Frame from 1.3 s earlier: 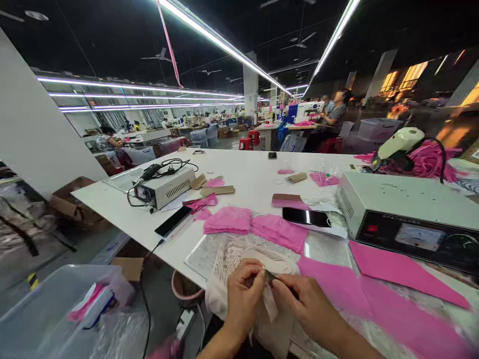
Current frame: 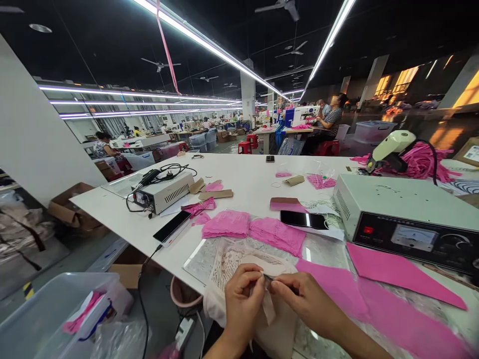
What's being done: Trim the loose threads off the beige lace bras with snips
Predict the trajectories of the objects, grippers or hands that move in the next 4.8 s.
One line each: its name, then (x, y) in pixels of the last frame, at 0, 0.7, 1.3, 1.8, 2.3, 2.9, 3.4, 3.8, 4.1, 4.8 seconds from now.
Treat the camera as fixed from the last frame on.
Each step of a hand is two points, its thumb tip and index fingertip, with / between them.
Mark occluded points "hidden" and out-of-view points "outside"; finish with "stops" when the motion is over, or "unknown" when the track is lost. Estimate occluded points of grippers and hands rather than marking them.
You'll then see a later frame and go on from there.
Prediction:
beige lace bra: (249, 279) (250, 281) (247, 280) (248, 280) (250, 280) (256, 289) (253, 288) (242, 289) stops
small thread snips: (275, 283) (280, 284) (279, 295) (278, 310) (290, 305) (304, 326) (298, 328) (284, 313) (284, 304) (284, 277)
left hand: (263, 278)/(268, 284) (261, 292)/(270, 290) (258, 297)/(270, 296) (268, 290)/(269, 308) (265, 295)/(258, 297) (272, 321)/(268, 312) (270, 314)/(268, 306) (269, 301)/(265, 293) (272, 294)/(262, 293) (272, 293)/(274, 294)
right hand: (272, 282)/(290, 300) (269, 285)/(270, 294) (268, 292)/(268, 301) (273, 309)/(266, 310) (272, 303)/(273, 311) (288, 325)/(285, 318) (285, 326)/(283, 326) (271, 313)/(281, 330) (275, 303)/(276, 312) (273, 286)/(281, 298)

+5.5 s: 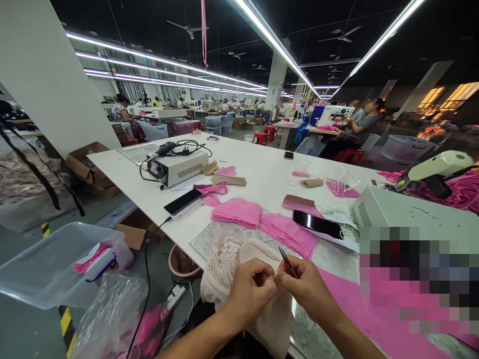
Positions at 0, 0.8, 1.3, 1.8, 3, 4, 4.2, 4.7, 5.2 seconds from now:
small thread snips: (287, 262) (284, 267) (284, 258) (287, 278) (285, 277) (286, 275) (284, 272) (285, 272) (293, 269)
left hand: (270, 281)/(277, 288) (269, 274)/(270, 281) (270, 278)/(272, 279) (270, 270)/(270, 273) (273, 269)/(275, 277) (275, 267)/(274, 274) (274, 268)/(275, 275) (275, 268)/(276, 276) (276, 269)/(278, 277)
right hand: (279, 274)/(285, 281) (279, 272)/(294, 285) (278, 275)/(284, 278) (287, 274)/(294, 302) (283, 276)/(297, 303) (285, 265)/(279, 292) (282, 269)/(284, 296) (282, 271)/(292, 297) (283, 268)/(287, 282)

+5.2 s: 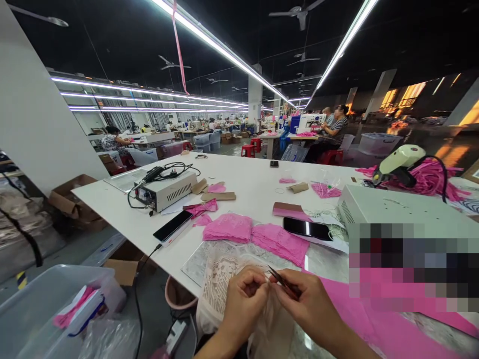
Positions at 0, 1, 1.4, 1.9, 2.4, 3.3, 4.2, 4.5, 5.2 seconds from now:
beige lace bra: (245, 291) (243, 292) (244, 293) (243, 292) (245, 292) (247, 301) stops
small thread snips: (282, 282) (280, 274) (281, 274) (280, 266) (285, 279) (296, 339) (299, 327) (301, 325) (301, 320)
left hand: (266, 285)/(269, 294) (266, 285)/(268, 294) (269, 288)/(275, 298) (269, 289)/(270, 295) (268, 291)/(271, 301) (278, 317)/(275, 323) (284, 326)/(277, 333) (287, 323)/(280, 328) (285, 312)/(276, 313)
right hand: (272, 284)/(279, 298) (269, 280)/(274, 291) (273, 286)/(282, 294) (270, 281)/(277, 289) (270, 286)/(276, 297) (281, 334)/(280, 335) (285, 327)/(290, 344) (288, 325)/(294, 345) (289, 318)/(288, 324)

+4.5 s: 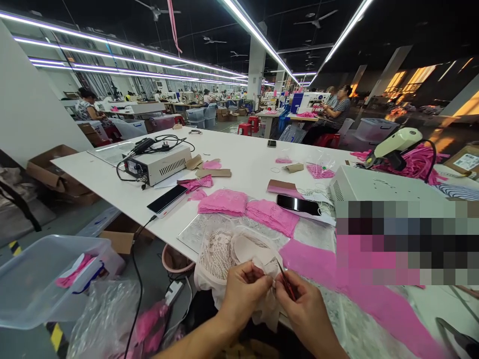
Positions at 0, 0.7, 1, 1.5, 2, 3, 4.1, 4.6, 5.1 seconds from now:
small thread snips: (286, 280) (286, 277) (284, 274) (284, 271) (281, 264) (270, 262) (272, 249) (275, 247) (274, 265)
left hand: (274, 279)/(268, 283) (274, 270)/(265, 271) (270, 276)/(272, 281) (266, 275)/(271, 284) (266, 277)/(267, 284) (255, 265)/(260, 273) (260, 259)/(263, 265) (262, 256)/(265, 263) (263, 254)/(266, 262)
right hand: (275, 281)/(278, 295) (276, 275)/(275, 280) (274, 272)/(274, 278) (275, 269)/(284, 287) (273, 269)/(283, 279) (268, 263)/(273, 276) (263, 257)/(271, 265) (263, 252)/(272, 263) (276, 266)/(280, 292)

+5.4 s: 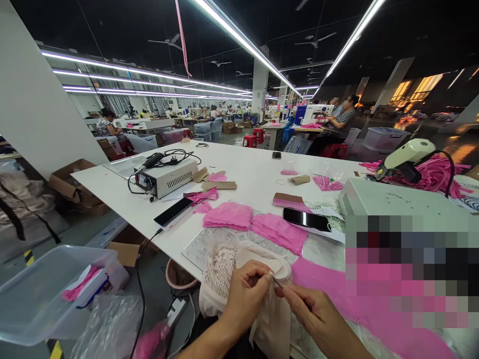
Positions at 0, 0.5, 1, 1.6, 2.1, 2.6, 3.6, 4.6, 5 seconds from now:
small thread snips: (281, 286) (282, 285) (282, 286) (281, 281) (281, 280) (281, 280) (281, 280) (282, 279) (288, 276)
right hand: (283, 288)/(292, 317) (282, 287)/(295, 314) (281, 286)/(296, 314) (282, 280)/(301, 303) (280, 281)/(293, 308) (280, 276)/(282, 301) (283, 281)/(296, 304) (280, 280)/(300, 301) (284, 271)/(284, 295)

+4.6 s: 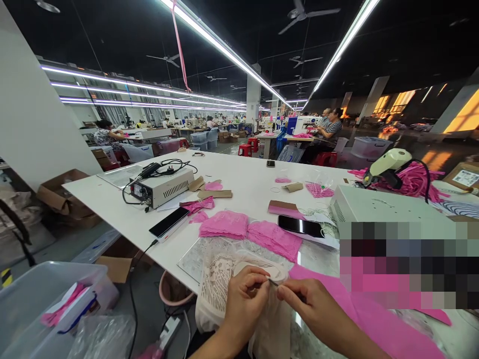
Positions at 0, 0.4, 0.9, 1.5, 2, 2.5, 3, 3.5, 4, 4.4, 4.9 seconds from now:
small thread snips: (278, 286) (283, 283) (278, 280) (281, 275) (278, 269) (282, 290) (281, 291) (281, 290) (279, 286) (290, 280) (282, 266)
right hand: (276, 288)/(296, 308) (279, 278)/(280, 303) (274, 288)/(287, 298) (271, 280)/(278, 290) (271, 282)/(275, 287) (284, 290)/(288, 316) (279, 292)/(283, 315) (281, 291)/(297, 315) (279, 282)/(282, 310) (278, 284)/(277, 289) (274, 276)/(278, 283)

